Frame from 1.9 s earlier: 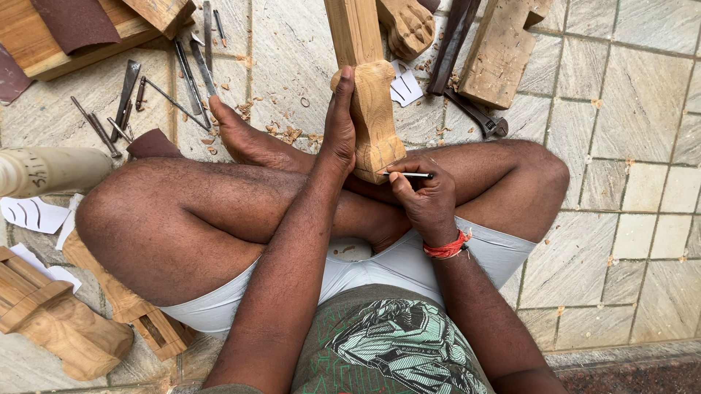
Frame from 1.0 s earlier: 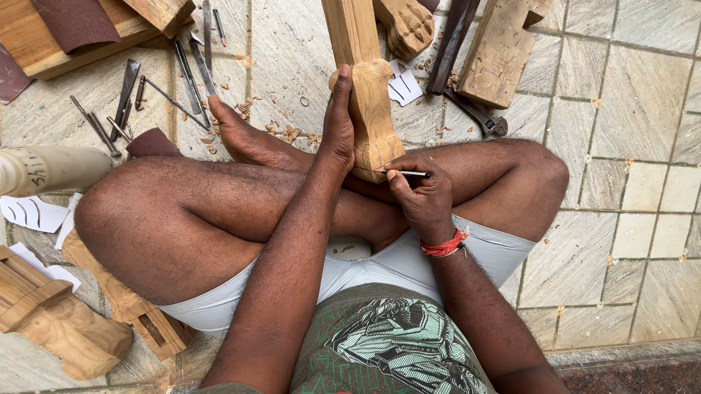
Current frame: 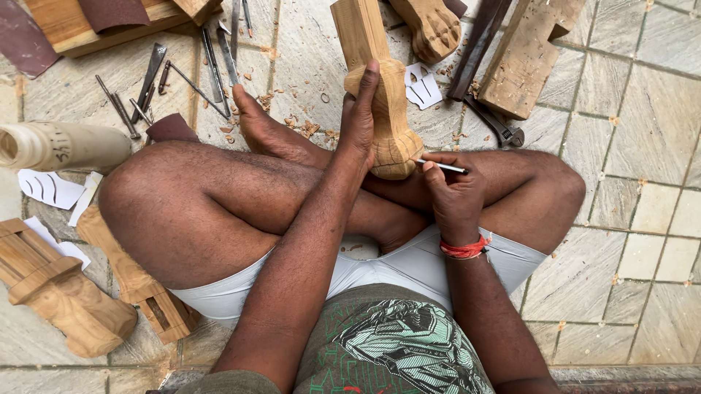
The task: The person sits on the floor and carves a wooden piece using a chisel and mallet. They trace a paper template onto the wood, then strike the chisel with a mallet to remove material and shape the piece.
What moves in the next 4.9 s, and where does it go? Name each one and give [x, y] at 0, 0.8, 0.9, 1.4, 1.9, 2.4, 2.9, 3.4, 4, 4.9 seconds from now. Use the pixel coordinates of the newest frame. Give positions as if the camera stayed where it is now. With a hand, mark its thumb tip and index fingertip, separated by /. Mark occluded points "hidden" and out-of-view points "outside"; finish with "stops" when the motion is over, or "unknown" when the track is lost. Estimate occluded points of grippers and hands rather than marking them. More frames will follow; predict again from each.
light wooden furniture leg with rounded, pencil-marked foot: [378, 90] [383, 90] [383, 90] [384, 90] [388, 94] stops
black and white pencil: [441, 165] [436, 171] [436, 171] [437, 169] [436, 182] [422, 183] [428, 181] [435, 180] [451, 177] [443, 179]
right hand: [427, 164]/[426, 156] [422, 167]/[421, 162] [422, 167]/[421, 163] [423, 164]/[422, 160] [424, 177]/[424, 171] [408, 179]/[410, 172] [417, 176]/[419, 171] [423, 174]/[423, 171] [439, 172]/[439, 166] [430, 172]/[433, 167]

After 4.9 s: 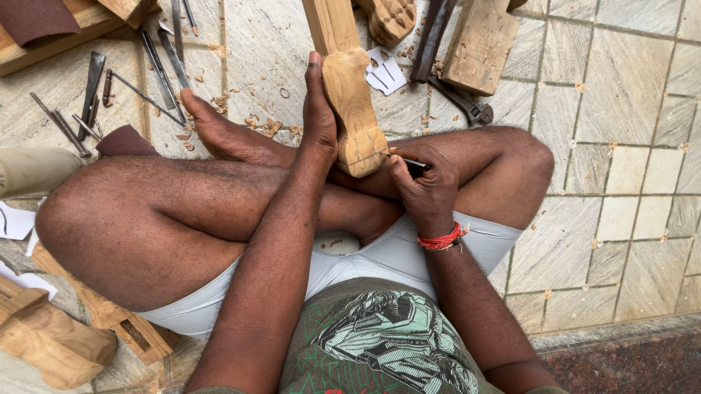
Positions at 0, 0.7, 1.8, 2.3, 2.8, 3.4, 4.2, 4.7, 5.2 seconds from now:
black and white pencil: [407, 161] [405, 161] [408, 158] [408, 161] [404, 160] [404, 163] [392, 166] stops
right hand: [394, 156]/[396, 150] [393, 157]/[393, 151] [396, 155]/[397, 149] [398, 156]/[398, 155] [395, 157]/[394, 153] [395, 160]/[395, 158] [378, 165]/[380, 160] [382, 164]/[384, 163] [382, 161]/[383, 157]

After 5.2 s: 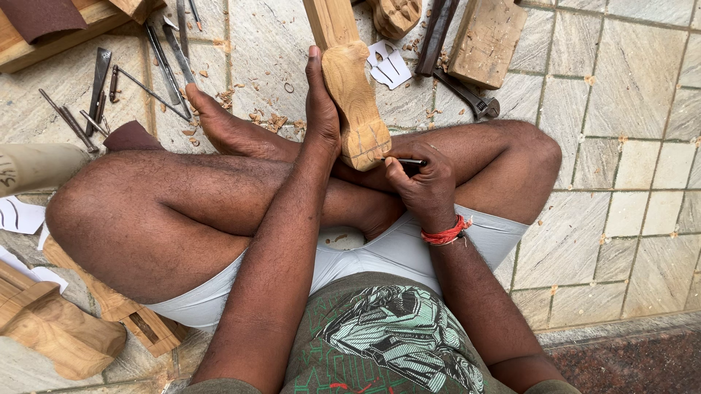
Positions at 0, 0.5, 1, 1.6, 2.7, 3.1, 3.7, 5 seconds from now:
light wooden furniture leg with rounded, pencil-marked foot: [346, 74] [348, 73] [349, 74] [348, 74] [345, 70] [338, 71] [320, 68] outside
black and white pencil: [402, 161] [391, 154] [393, 156] [393, 157] [392, 153] [402, 142] [434, 124] [562, 18]
left hand: [314, 57]/[344, 56] [317, 57]/[341, 57] [317, 57]/[339, 58] [318, 56]/[344, 60] [312, 52]/[342, 55] [327, 48]/[350, 63] [290, 57]/[317, 38] outside
right hand: [389, 159]/[390, 155] [378, 154]/[377, 150] [379, 154]/[380, 152] [378, 159]/[379, 157] [378, 155]/[379, 153] [389, 140]/[390, 137] [406, 127]/[431, 85] [510, 28]/outside

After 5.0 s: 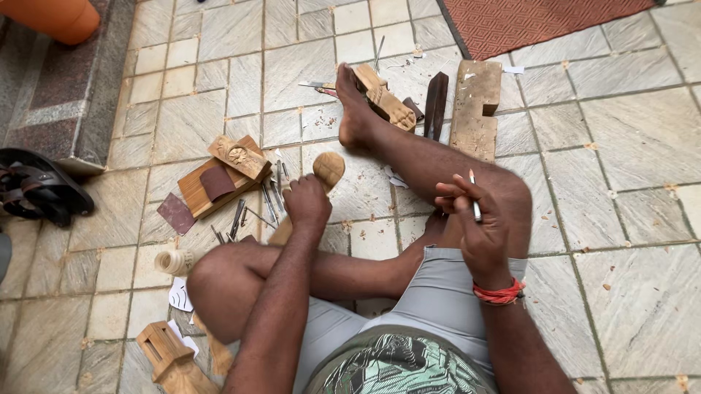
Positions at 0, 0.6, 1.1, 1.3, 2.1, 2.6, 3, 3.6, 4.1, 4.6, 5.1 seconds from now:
light wooden furniture leg with rounded, pencil-marked foot: [311, 192] [322, 206] stops
black and white pencil: [474, 195] [502, 310] outside [486, 386] [397, 227] [370, 165] [354, 174] [345, 174] stops
thin dark metal chisel: [274, 195] [274, 195] [274, 195] [274, 195] [274, 195] [278, 202] [281, 207] [281, 194] [298, 176] [309, 175] [335, 193]
dark flat wooden mallet: [436, 106] [436, 106] [436, 106] [436, 106] [436, 106] [436, 106] [436, 106] [436, 106] [436, 106] [454, 120] [465, 100]
left hand: [317, 195]/[310, 184] [384, 255]/[373, 237] outside outside [344, 225]/[326, 205] [286, 204]/[290, 211] [287, 210]/[276, 212] [288, 209]/[278, 208] [305, 183]/[298, 177] [322, 187]/[318, 179] [360, 231]/[333, 214]
right hand: [460, 203]/[460, 176] [485, 323]/[485, 311] outside outside [403, 250]/[383, 230] [375, 176]/[365, 175] [359, 178]/[352, 172] [387, 182]/[384, 172] [380, 182]/[375, 170] [430, 146]/[463, 139] [444, 125]/[466, 118]

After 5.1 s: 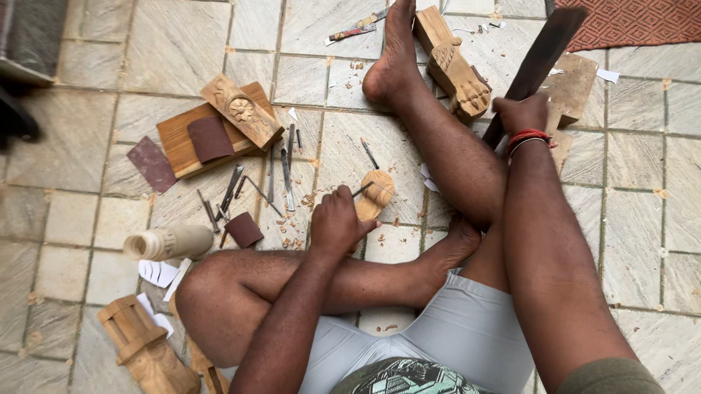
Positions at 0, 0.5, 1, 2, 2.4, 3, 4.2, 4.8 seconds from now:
thin dark metal chisel: [359, 192] [327, 164] [349, 168] [355, 175] [352, 173] [355, 175] [363, 178] [365, 182]
dark flat wooden mallet: [533, 74] [577, 156] [453, 195] [406, 151] [423, 134] [417, 139] [417, 162] [431, 152]
left hand: [376, 226]/[345, 202] [333, 165]/[339, 172] [359, 176]/[365, 165] [366, 185]/[366, 178] [366, 185]/[365, 180] [367, 186]/[367, 181] [371, 190]/[371, 187] [373, 194]/[371, 192]
right hand: [498, 103]/[525, 97] [544, 189]/[558, 166] [445, 229]/[457, 187] [434, 175]/[414, 131] [424, 167]/[434, 110] [434, 172]/[429, 125] [424, 197]/[427, 139] [429, 194]/[442, 133]

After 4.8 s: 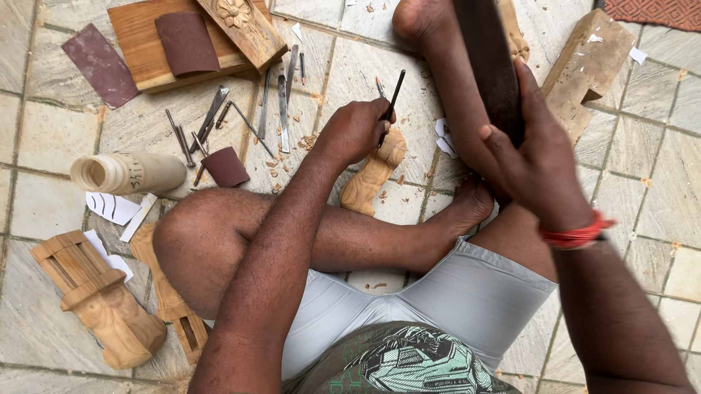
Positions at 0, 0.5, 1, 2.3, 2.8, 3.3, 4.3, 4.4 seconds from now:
thin dark metal chisel: [391, 107] [390, 111] [385, 104] [383, 118] [378, 113] [379, 124] [382, 116] [382, 124]
dark flat wooden mallet: [495, 77] [437, 103] [454, 81] [420, 121] [421, 86] [403, 118] [409, 86] [405, 112]
right hand: [474, 129]/[513, 54] [466, 159]/[475, 87] [462, 161]/[493, 82] [445, 189]/[454, 119] [447, 175]/[470, 104] [441, 177]/[440, 119] stops

